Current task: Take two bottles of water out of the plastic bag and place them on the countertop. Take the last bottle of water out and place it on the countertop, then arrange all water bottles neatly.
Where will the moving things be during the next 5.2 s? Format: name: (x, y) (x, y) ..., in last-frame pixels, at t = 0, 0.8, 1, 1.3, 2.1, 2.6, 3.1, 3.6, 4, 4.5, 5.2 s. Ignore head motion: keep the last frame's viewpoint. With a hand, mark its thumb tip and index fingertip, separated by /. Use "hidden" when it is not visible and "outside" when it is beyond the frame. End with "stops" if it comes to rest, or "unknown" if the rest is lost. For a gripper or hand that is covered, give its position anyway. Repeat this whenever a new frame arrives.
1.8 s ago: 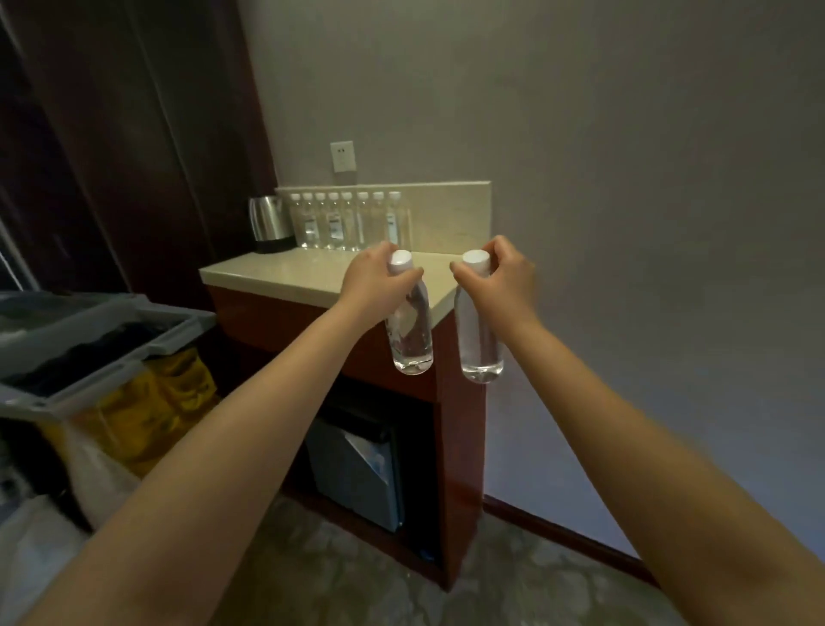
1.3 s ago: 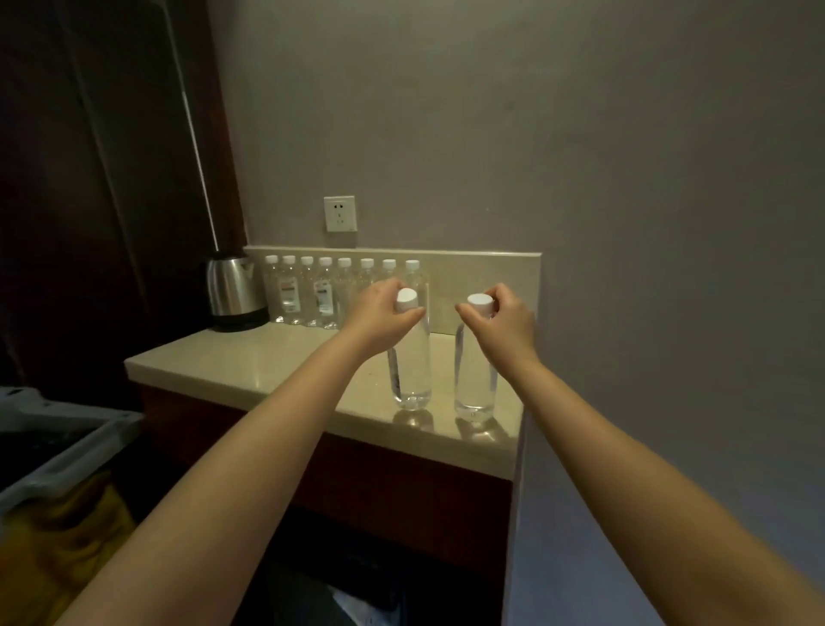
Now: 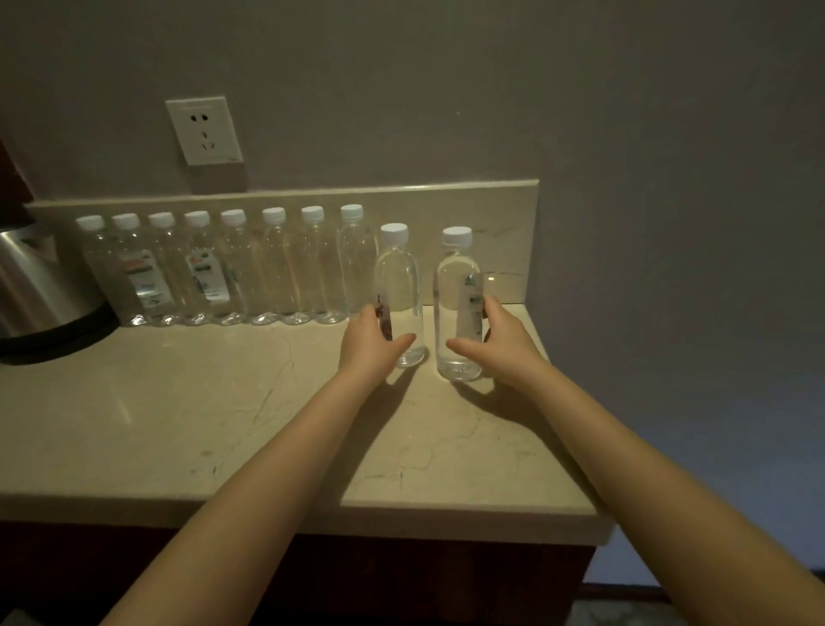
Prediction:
clear water bottle with white cap: (400, 297) (399, 267) (394, 265) (394, 266) (394, 270) (394, 270) hidden hidden hidden hidden hidden
clear water bottle with white cap: (459, 306) (438, 267) (432, 264) (432, 264) (438, 262) (438, 262) hidden hidden hidden hidden hidden
left hand: (416, 334)/(387, 319) (398, 304)/(387, 299) (382, 302)/(381, 304) (386, 306)/(387, 306) (427, 322)/(425, 314) outside unknown
right hand: (446, 339)/(462, 303) (438, 300)/(449, 280) (432, 299)/(448, 284) (435, 299)/(452, 290) (480, 345)/(488, 345) outside unknown

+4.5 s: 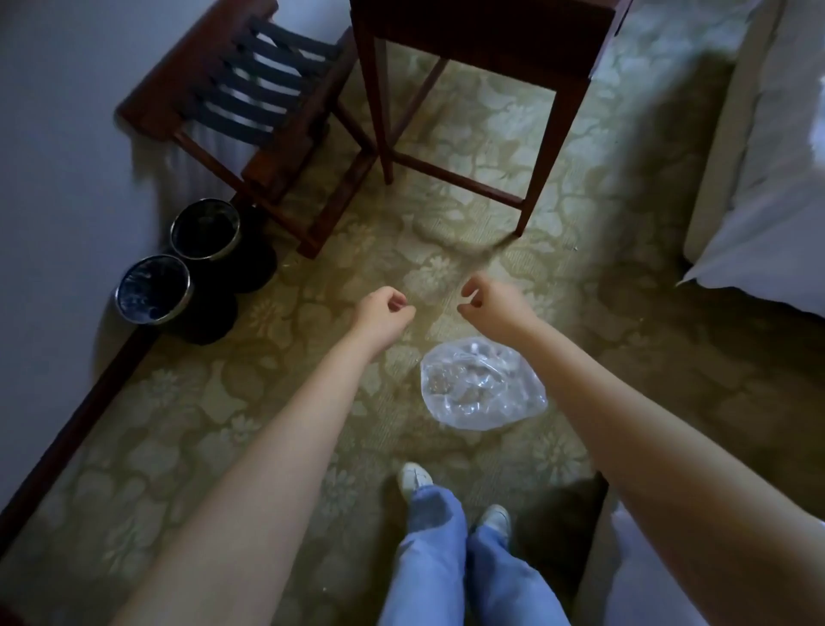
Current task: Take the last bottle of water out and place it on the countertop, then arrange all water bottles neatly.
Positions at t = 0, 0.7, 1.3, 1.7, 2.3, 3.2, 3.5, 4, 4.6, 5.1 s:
clear water bottle with white cap: hidden hidden hidden (490, 350) (489, 361) (466, 330) (459, 306) (407, 238) outside hidden
left hand: (412, 305)/(407, 303) (459, 355)/(454, 354) (470, 352)/(470, 335) (484, 353)/(479, 333) (477, 365)/(478, 354) (471, 322)/(461, 319) (465, 292)/(455, 290) (414, 205)/(390, 209) (114, 301)/(58, 268) unknown
right hand: (460, 303)/(465, 291) (477, 355)/(476, 346) (490, 361)/(487, 349) (493, 372)/(490, 339) (504, 360)/(488, 340) (460, 341)/(465, 324) (451, 314)/(459, 295) (392, 258)/(407, 218) outside unknown

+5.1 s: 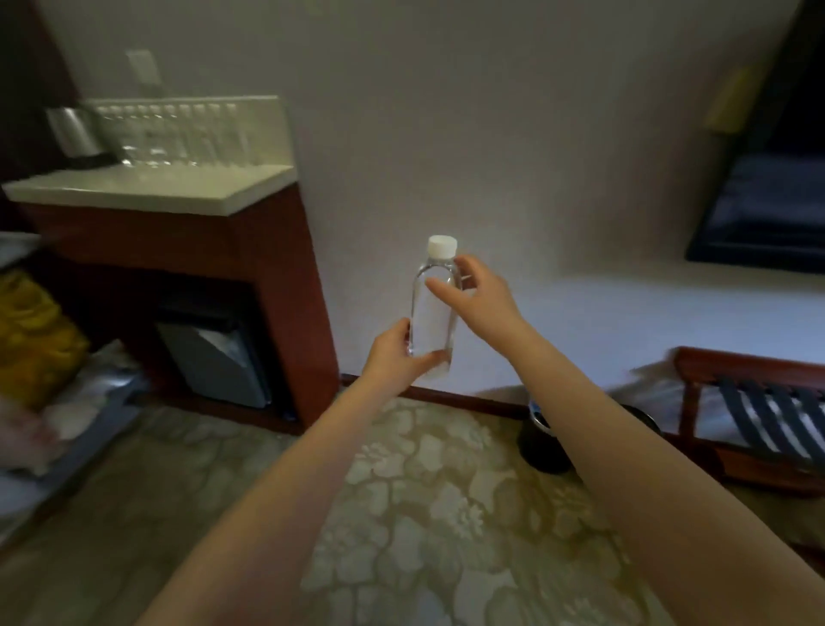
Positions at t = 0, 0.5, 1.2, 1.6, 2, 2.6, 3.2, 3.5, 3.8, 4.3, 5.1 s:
clear water bottle with white cap: (240, 136) (240, 136) (240, 136) (240, 136) (240, 136) (240, 136) (241, 139) (244, 140) (246, 140) (246, 140) (262, 144)
clear water bottle with white cap: (433, 305) (260, 230) (246, 128) (249, 125) (268, 139) (271, 141) (267, 141) (269, 142) (267, 142) (265, 143) (276, 143)
left hand: (448, 350)/(426, 331) (279, 261)/(268, 249) (248, 147)/(242, 136) (246, 137)/(244, 132) (269, 152)/(267, 155) (249, 122)/(250, 124) (248, 111)/(240, 111) (252, 117)/(246, 116) (252, 118)/(249, 114) (252, 118)/(244, 116) (263, 122)/(269, 115)
right hand: (430, 281)/(438, 272) (239, 191)/(256, 196) (235, 106)/(245, 108) (240, 106)/(249, 106) (261, 116)/(271, 115) (263, 120)/(276, 121) (259, 114)/(274, 115) (260, 117)/(274, 119) (258, 118)/(266, 116) (251, 122)/(265, 113) (264, 120)/(274, 113)

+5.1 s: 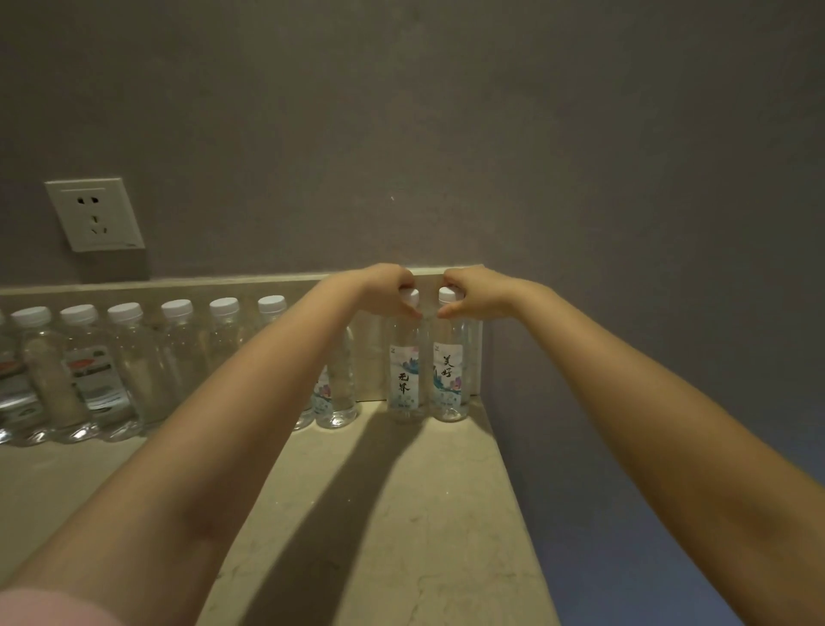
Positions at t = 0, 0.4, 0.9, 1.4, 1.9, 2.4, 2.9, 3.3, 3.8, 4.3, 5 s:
clear water bottle with white cap: (334, 377) (334, 377) (334, 377) (334, 377) (334, 377) (310, 366) (323, 365) (332, 364) (334, 364) (334, 364) (351, 362)
clear water bottle with white cap: (275, 323) (275, 323) (275, 323) (275, 323) (275, 323) (265, 369) (274, 369) (279, 369) (286, 368) (285, 369) (303, 367)
left hand: (422, 314)/(412, 291) (417, 315)/(407, 287) (418, 311)/(404, 291) (415, 296)/(392, 273) (261, 244)/(249, 247) (286, 304)/(272, 304) (288, 316)/(287, 306) (308, 308)/(278, 304) (290, 326)/(303, 306) (305, 313)/(275, 315) (318, 324)/(298, 314)
right hand: (436, 313)/(439, 291) (439, 312)/(433, 290) (435, 314)/(431, 288) (433, 299)/(433, 260) (321, 263)/(325, 251) (306, 306)/(320, 296) (318, 322)/(319, 298) (322, 320)/(326, 291) (322, 320)/(327, 295) (321, 320)/(332, 298) (335, 324)/(338, 295)

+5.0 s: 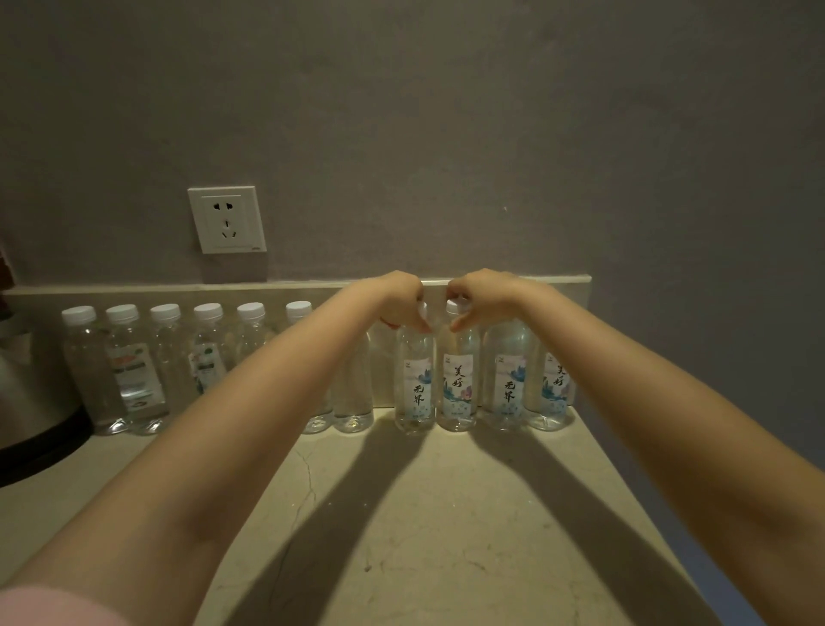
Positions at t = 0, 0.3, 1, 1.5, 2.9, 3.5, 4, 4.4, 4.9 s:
clear water bottle with white cap: (352, 381) (352, 381) (352, 381) (352, 381) (341, 370) (341, 372) (343, 373) (342, 371) (336, 372)
clear water bottle with white cap: (307, 368) (307, 368) (307, 368) (307, 368) (271, 371) (275, 371) (283, 371) stops
left hand: (428, 329)/(409, 319) (434, 327)/(418, 314) (436, 324)/(428, 300) (430, 298)/(407, 287) (317, 315)/(299, 316) (327, 313)/(287, 311) (307, 332)/(309, 316) (320, 321)/(300, 308) (304, 321)/(299, 313)
right hand: (449, 330)/(445, 301) (456, 327)/(447, 298) (457, 327)/(445, 300) (457, 305)/(454, 288) (326, 323)/(350, 310) (335, 330)/(340, 304) (329, 329)/(335, 310) (325, 320)/(349, 297) (327, 322)/(342, 307)

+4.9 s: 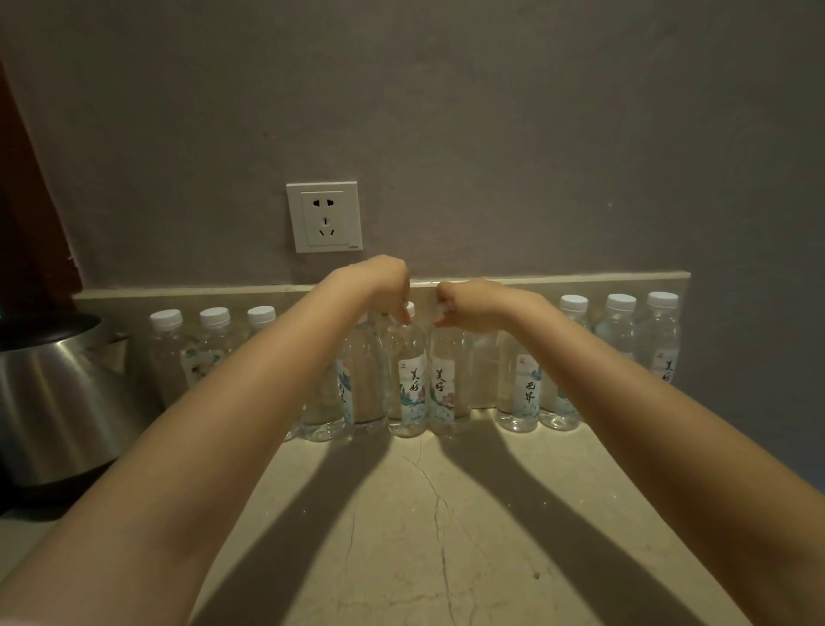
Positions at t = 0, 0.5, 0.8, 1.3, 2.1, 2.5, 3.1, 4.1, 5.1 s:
clear water bottle with white cap: (449, 373) (451, 372) (455, 373) (484, 366) (483, 370) (478, 375) stops
clear water bottle with white cap: (407, 373) (407, 372) (409, 372) (438, 370) (438, 372) stops
clear water bottle with white cap: (327, 394) (327, 394) (327, 394) (327, 394) (327, 394) (327, 394) (310, 377) stops
left hand: (408, 321)/(396, 314) (420, 314)/(392, 317) (421, 324)/(399, 321) (451, 318)/(427, 315) (450, 319)/(438, 306) (374, 232)/(356, 235) (330, 303)/(311, 304) (348, 332)/(315, 327) (329, 332)/(343, 319)
right hand: (433, 322)/(440, 306) (430, 312)/(454, 301) (439, 331)/(441, 304) (465, 315)/(483, 294) (464, 325)/(471, 296) (418, 277)/(422, 259) (346, 316)/(372, 301) (354, 334)/(363, 313) (363, 338)/(364, 310)

